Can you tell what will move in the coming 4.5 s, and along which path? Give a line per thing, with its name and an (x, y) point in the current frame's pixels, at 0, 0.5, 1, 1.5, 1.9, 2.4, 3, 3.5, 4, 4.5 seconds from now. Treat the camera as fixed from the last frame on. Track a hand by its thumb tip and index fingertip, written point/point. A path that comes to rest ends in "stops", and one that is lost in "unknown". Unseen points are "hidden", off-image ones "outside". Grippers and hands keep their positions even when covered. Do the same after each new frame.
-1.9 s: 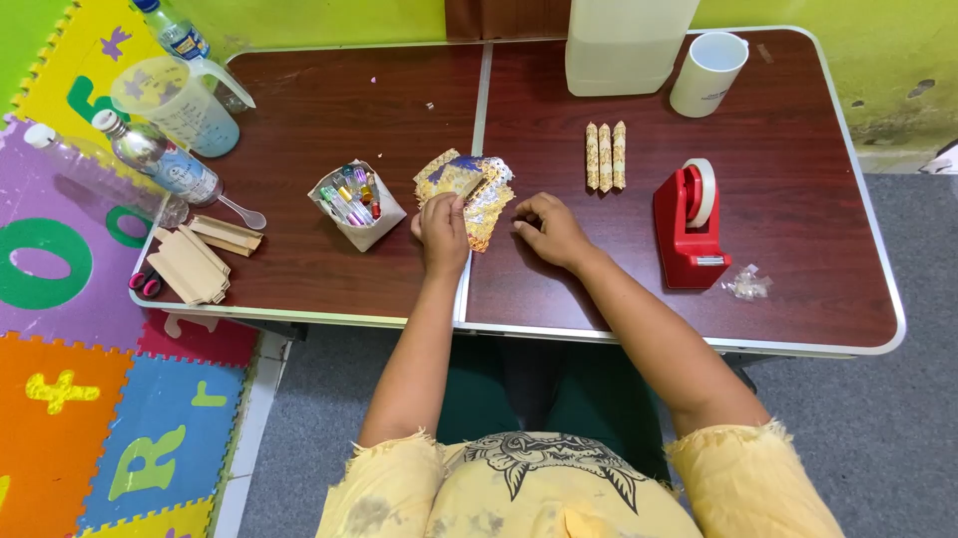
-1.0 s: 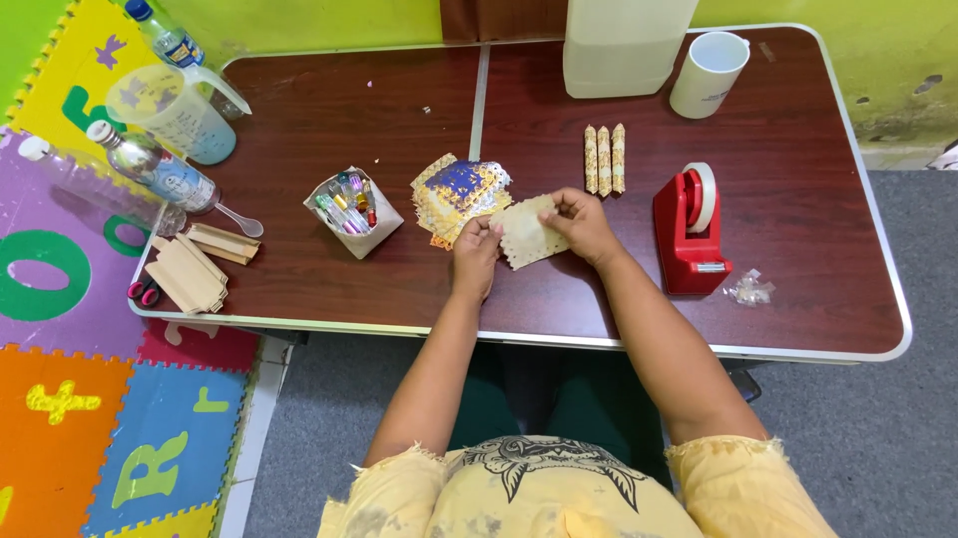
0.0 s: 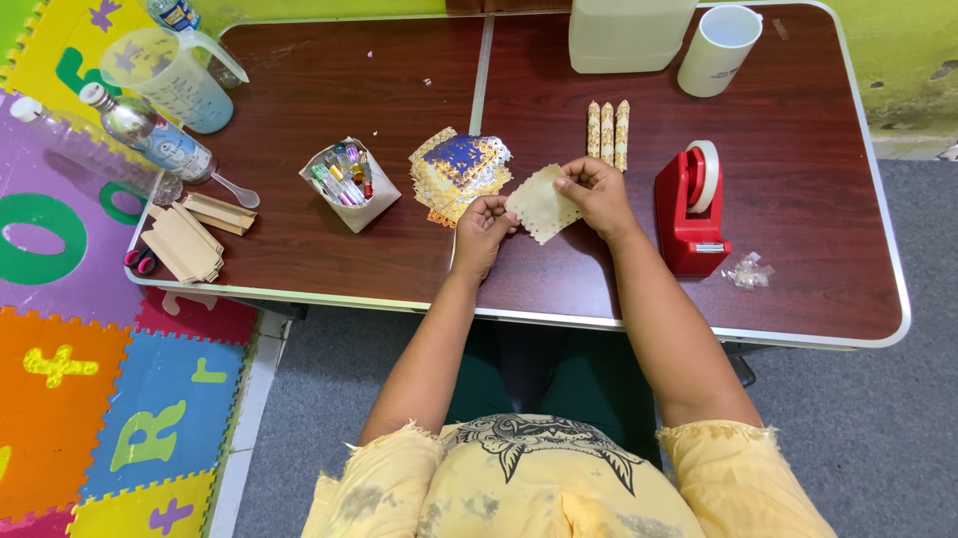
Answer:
cream patterned wrapping paper square: (542, 205) (549, 217) (553, 234) (554, 236) (554, 229) (542, 231) stops
left hand: (515, 214)/(509, 200) (519, 223)/(521, 207) (529, 255)/(531, 240) (557, 274)/(550, 246) (558, 272)/(552, 243) (520, 241)/(511, 226) (504, 228)/(501, 216) (480, 173)/(473, 157) (357, 185)/(342, 140) (354, 188)/(351, 161)
right hand: (552, 179)/(558, 171) (547, 192)/(545, 172) (558, 178)/(554, 168) (558, 204)/(562, 188) (565, 184)/(565, 175) (549, 209)/(555, 189) (552, 206)/(557, 189) (555, 201)/(557, 191) stops

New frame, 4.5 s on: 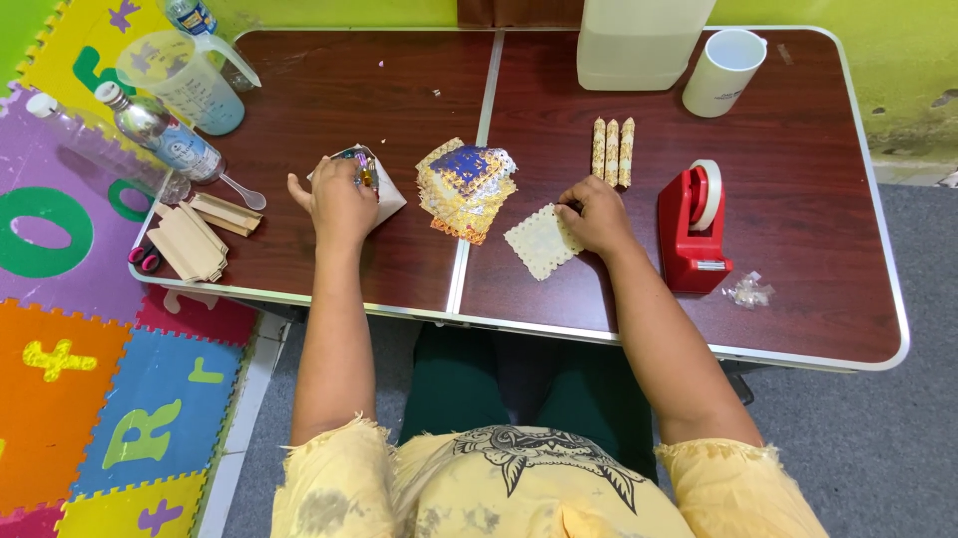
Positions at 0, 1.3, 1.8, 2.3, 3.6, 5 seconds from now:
small glass vial with blue cap: hidden (558, 196) (594, 175) (583, 183) (611, 194) (621, 189)
left hand: (362, 194)/(359, 167) (551, 213)/(545, 201) (532, 250)/(545, 241) (537, 242)/(539, 233) (522, 236)/(527, 227) (540, 253)/(541, 237)
right hand: (560, 209)/(561, 203) (553, 197)/(551, 196) (601, 167)/(594, 171) (583, 177)/(580, 182) (600, 202)/(607, 193) (609, 195)/(617, 188)

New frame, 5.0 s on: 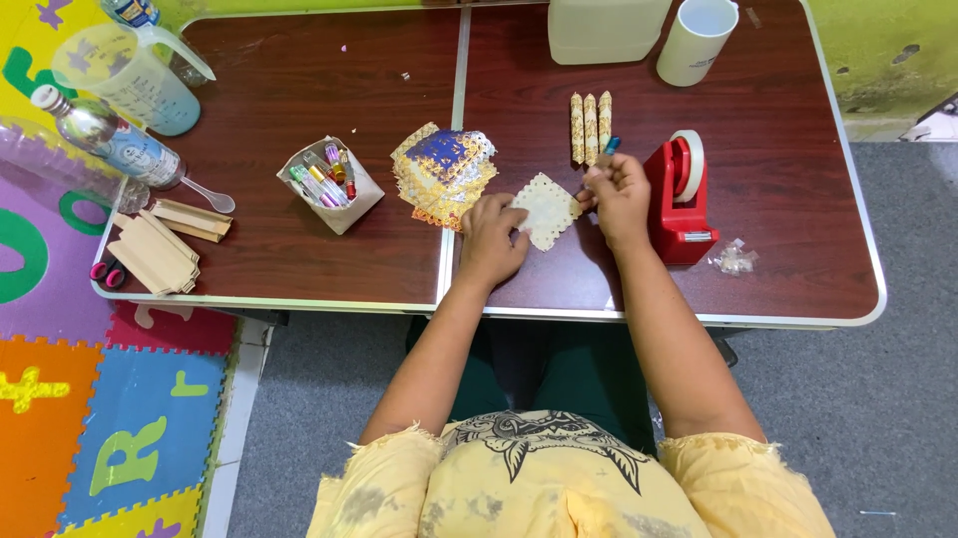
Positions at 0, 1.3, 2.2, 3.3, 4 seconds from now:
small glass vial with blue cap: (603, 161) (592, 163) (546, 229) (549, 238) (547, 239)
left hand: (525, 233)/(525, 217) (542, 243)/(537, 209) (496, 213)/(511, 204) (536, 238)/(529, 228) (536, 238)/(525, 235)
right hand: (591, 168)/(598, 161) (583, 172)/(585, 164) (551, 236)/(550, 222) (557, 248)/(555, 234) (558, 252)/(554, 235)

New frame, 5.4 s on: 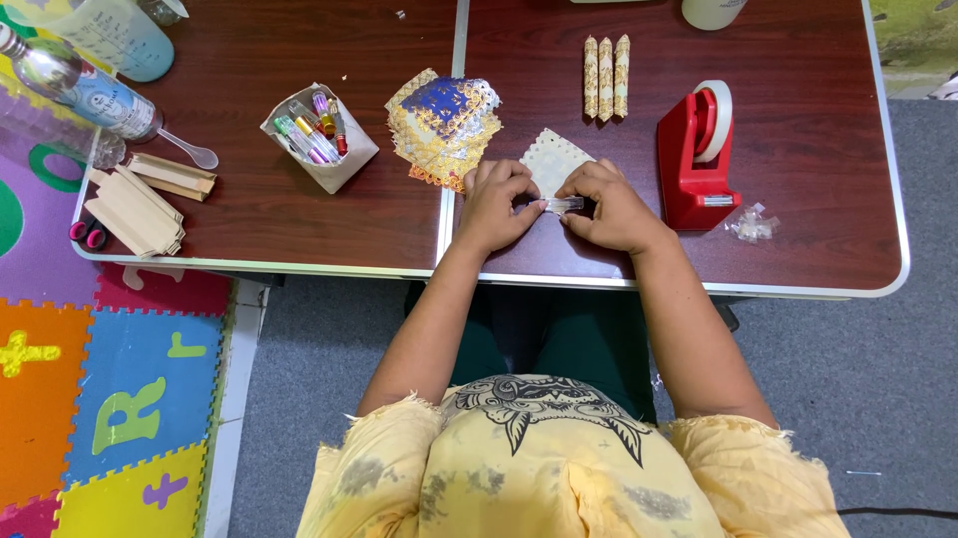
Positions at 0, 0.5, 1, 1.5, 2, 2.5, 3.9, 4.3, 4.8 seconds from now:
right hand: (562, 222)/(561, 200) (556, 212)/(558, 200) (555, 205)/(557, 199) (555, 206)/(558, 202) (566, 210)/(561, 197) (569, 208)/(565, 197) (566, 207)/(564, 196) (566, 208)/(565, 197) (580, 195)/(572, 192)

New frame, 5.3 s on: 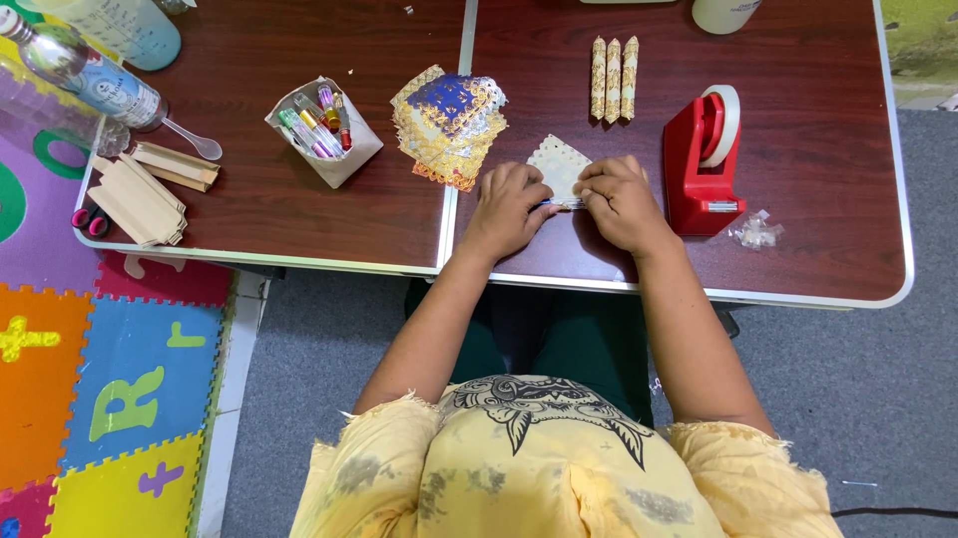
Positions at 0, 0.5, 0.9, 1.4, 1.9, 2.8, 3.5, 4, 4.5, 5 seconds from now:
right hand: (585, 194)/(578, 195) (586, 192)/(586, 199) (574, 203)/(584, 197) (575, 203)/(584, 197) (561, 211)/(562, 199) (564, 205)/(563, 199) (582, 213)/(572, 200) (567, 201)/(569, 198) (567, 199)/(568, 199) (569, 193)/(570, 197)

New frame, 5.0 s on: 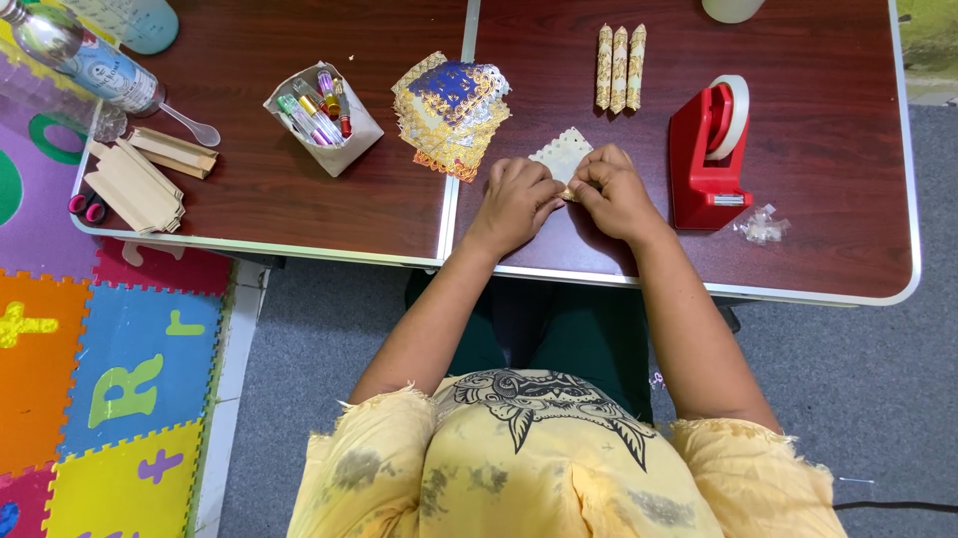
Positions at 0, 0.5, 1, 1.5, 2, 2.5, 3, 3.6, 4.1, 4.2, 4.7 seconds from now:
left hand: (562, 199)/(557, 194) (560, 197)/(560, 189) (558, 194)/(558, 185) (554, 196)/(556, 188) (555, 196)/(556, 190) (556, 194)/(555, 190) (555, 193)/(558, 165) (556, 199)/(559, 190) stops
right hand: (573, 185)/(574, 189) (591, 183)/(579, 177) (581, 202)/(574, 185) (575, 202)/(575, 188) (587, 196)/(582, 191) (565, 205)/(566, 191) (563, 200)/(567, 190) (565, 201)/(568, 189) (570, 213)/(571, 182) (570, 211)/(571, 184) (569, 203)/(571, 186)

